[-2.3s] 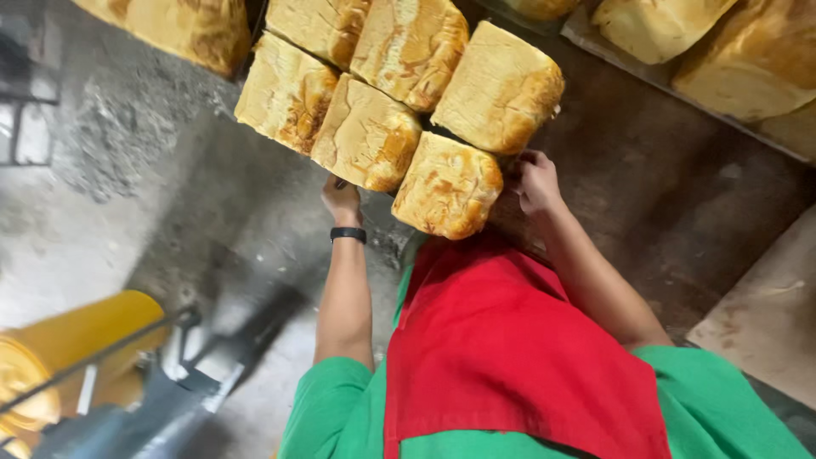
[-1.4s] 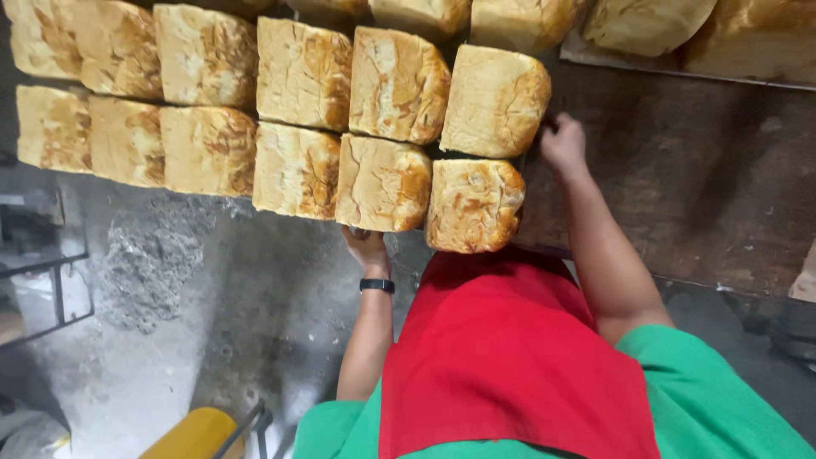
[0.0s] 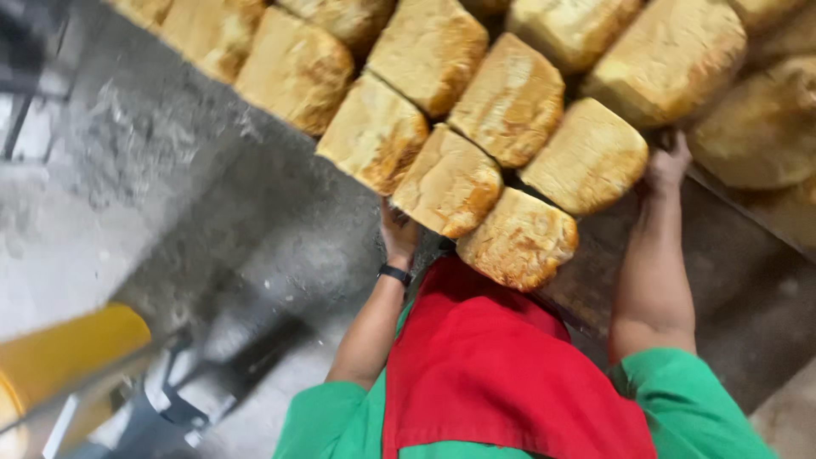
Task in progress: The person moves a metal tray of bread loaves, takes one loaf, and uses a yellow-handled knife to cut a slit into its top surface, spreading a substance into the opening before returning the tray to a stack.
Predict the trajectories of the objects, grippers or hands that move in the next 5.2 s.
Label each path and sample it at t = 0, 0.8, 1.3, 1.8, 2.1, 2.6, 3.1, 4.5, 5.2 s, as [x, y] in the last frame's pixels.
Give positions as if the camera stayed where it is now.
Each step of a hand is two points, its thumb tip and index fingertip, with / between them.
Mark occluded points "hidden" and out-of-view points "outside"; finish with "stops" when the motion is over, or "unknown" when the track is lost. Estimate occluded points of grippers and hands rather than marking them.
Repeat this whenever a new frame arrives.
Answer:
metal tray of plain bread loaves: [472, 140] [476, 130] [473, 126] [468, 95] stops
metal tray of marbled bread loaves: [759, 128] [759, 128] [759, 128] [770, 188] [760, 210] [704, 244] [716, 285] [675, 275] [675, 275]
left hand: [413, 209]/[380, 191] [440, 204]/[422, 178] [412, 197]/[406, 181] [419, 269]/[392, 248] [417, 295]/[402, 281] [443, 270]/[435, 254] [532, 281]/[527, 261] [758, 397]/[782, 394] [749, 395]/[763, 392]
right hand: [641, 134]/[659, 104] [632, 156]/[643, 149] [769, 238]/[775, 239] [744, 223]/[744, 217] [723, 237]/[726, 234] [673, 291]/[669, 292] [642, 339]/[643, 334] [711, 417]/[720, 413] [743, 373]/[764, 372]

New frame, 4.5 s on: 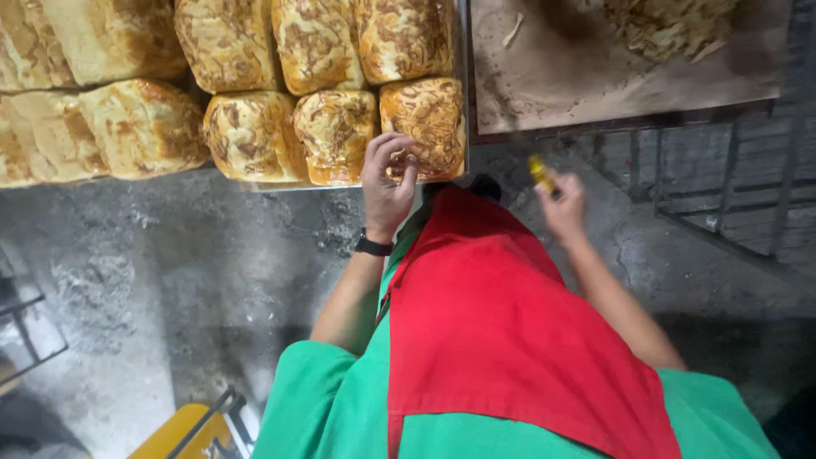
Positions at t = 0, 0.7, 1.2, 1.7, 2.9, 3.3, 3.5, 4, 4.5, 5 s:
yellow-handled knife: [533, 156] [537, 102] [574, 62] [754, 31] outside outside outside outside stops
white plastic bag of bread scraps: hidden hidden hidden hidden hidden hidden hidden outside outside [561, 7]
left hand: [412, 158]/[411, 142] [410, 162]/[409, 151] [413, 165]/[412, 150] [500, 100]/[502, 80] unknown
right hand: [538, 188]/[548, 179] [550, 125]/[565, 110] [572, 101]/[588, 88] [698, 101]/[717, 85] [796, 97]/[809, 91] [770, 90]/[782, 71] [808, 42]/outside outside outside outside

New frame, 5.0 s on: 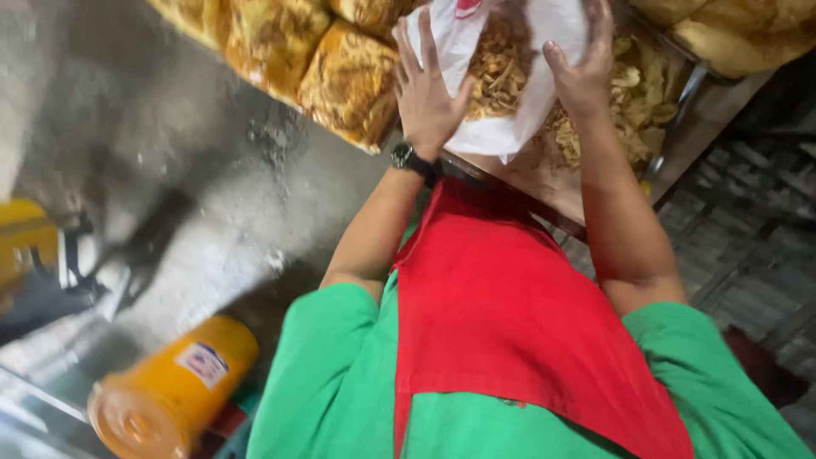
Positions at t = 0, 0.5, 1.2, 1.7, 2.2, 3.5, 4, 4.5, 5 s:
yellow-handled knife: [666, 147] [650, 163] [669, 163] [694, 124] stops
white plastic bag of bread scraps: [500, 70] [479, 58] [494, 23] stops
pile of bread crust trimmings: [625, 102] [625, 102] [625, 102] [604, 114] [603, 121] [580, 45] [475, 22] hidden hidden
left hand: [464, 84]/[414, 20] [392, 12]/outside [588, 102]/[601, 68] [599, 80]/[605, 39] [598, 94]/[618, 66] [556, 68]/[565, 10] [486, 98]/[493, 68] [514, 98]/[519, 51] [520, 89]/[520, 39]
right hand: [555, 48]/outside [631, 197]/[647, 178] [624, 198]/[649, 196] [618, 117]/[652, 98] [557, 163]/[640, 130] [558, 49]/[579, 24] [603, 57]/[623, 24] [560, 120]/[557, 101] [510, 125]/[554, 69]

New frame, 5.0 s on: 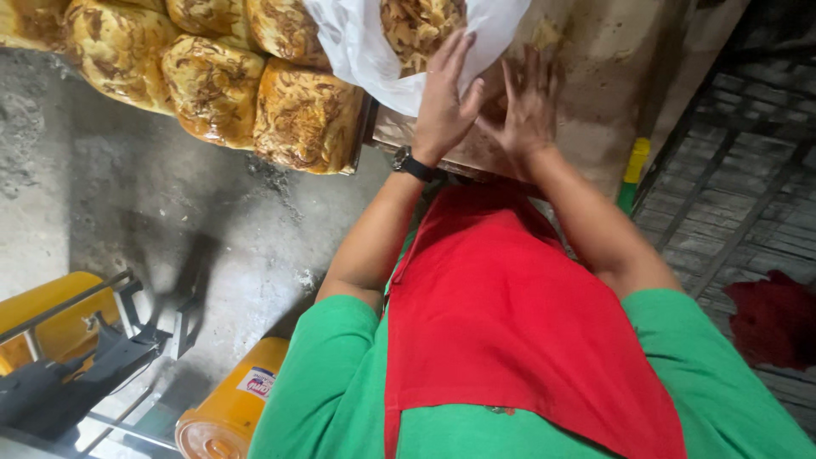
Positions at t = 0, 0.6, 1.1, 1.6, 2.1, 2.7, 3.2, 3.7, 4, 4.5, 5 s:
white plastic bag of bread scraps: [414, 32] [414, 32] [414, 32] [414, 32] [414, 32] [414, 32] [414, 32] [414, 32] [489, 14] outside outside
left hand: [479, 82]/[468, 32] [478, 130]/[481, 103] [476, 159]/[501, 164] [474, 142]/[500, 150] [470, 133]/[490, 140] [469, 134]/[484, 138] [435, 115]/[470, 111] outside outside unknown
right hand: [480, 116]/[514, 54] [557, 70]/[556, 49] [521, 112]/[513, 107] [488, 136]/[474, 128] [461, 156]/[460, 156] [457, 169]/[445, 164] [557, 82]/[529, 80] outside outside unknown

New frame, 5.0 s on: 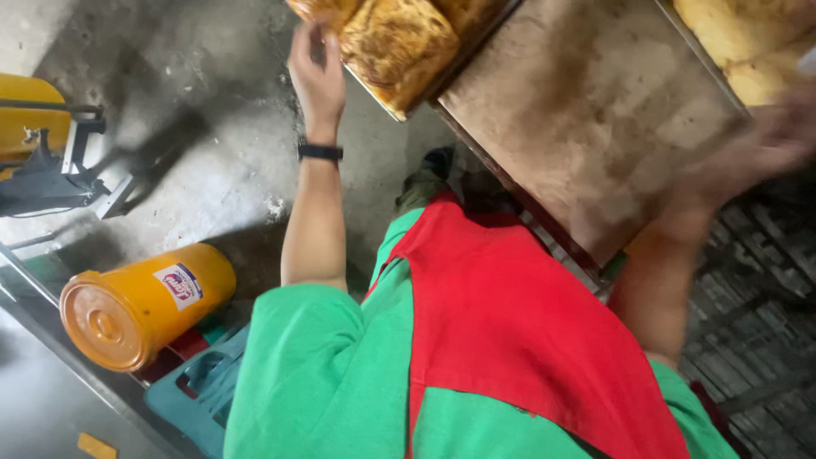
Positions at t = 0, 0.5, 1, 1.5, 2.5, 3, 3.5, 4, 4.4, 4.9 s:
yellow-handled knife: [631, 249] [631, 249] [631, 249] [631, 249] [702, 173] [610, 90] [603, 78] [612, 80] [623, 62] [637, 86]
marbled bread loaf: [399, 51] [427, 79] [409, 19] [571, 49] [617, 54] [608, 51] [614, 42] [619, 57] [621, 53] [621, 60]
left hand: [341, 35]/[334, 17] [412, 55]/[406, 36] [430, 57]/[439, 2] [525, 57]/[542, 15] [576, 80]/[587, 47] [576, 74]/[576, 51] [578, 82]/[581, 61] [580, 88]/[587, 63] [581, 94]/[594, 64] [583, 92]/[599, 61]
right hand: [750, 135]/[809, 122] [463, 107]/[486, 102] [484, 81]/[470, 60] [573, 134]/[586, 102] [648, 219]/[670, 217] [620, 161]/[646, 135] [614, 153]/[638, 131] [621, 156]/[645, 134] [630, 148]/[652, 127] [638, 164]/[666, 141]

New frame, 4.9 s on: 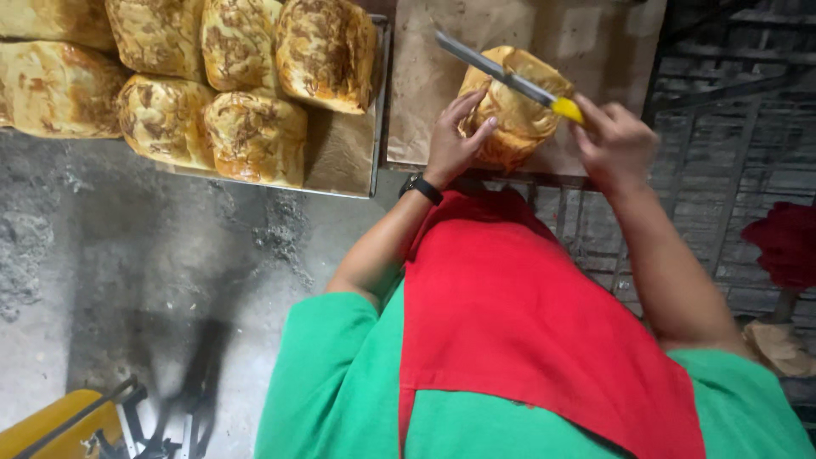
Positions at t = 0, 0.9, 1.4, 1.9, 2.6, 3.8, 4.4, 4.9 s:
yellow-handled knife: [529, 89] [526, 64] [610, 109] [615, 126] [575, 119] [579, 98] [595, 146] [610, 129]
left hand: [494, 120]/[484, 91] [488, 114]/[477, 91] [489, 73]/[487, 71] [514, 53]/[504, 55] [529, 167]/[515, 100] [520, 152]/[511, 86] [516, 151]/[507, 85] [520, 155]/[514, 87]
right hand: [579, 131]/[584, 103] [576, 112]/[584, 81] [622, 160]/[639, 139] [617, 176]/[634, 157] [585, 171]/[598, 147] [598, 148]/[611, 122] [609, 195]/[624, 176] [587, 149]/[598, 140]

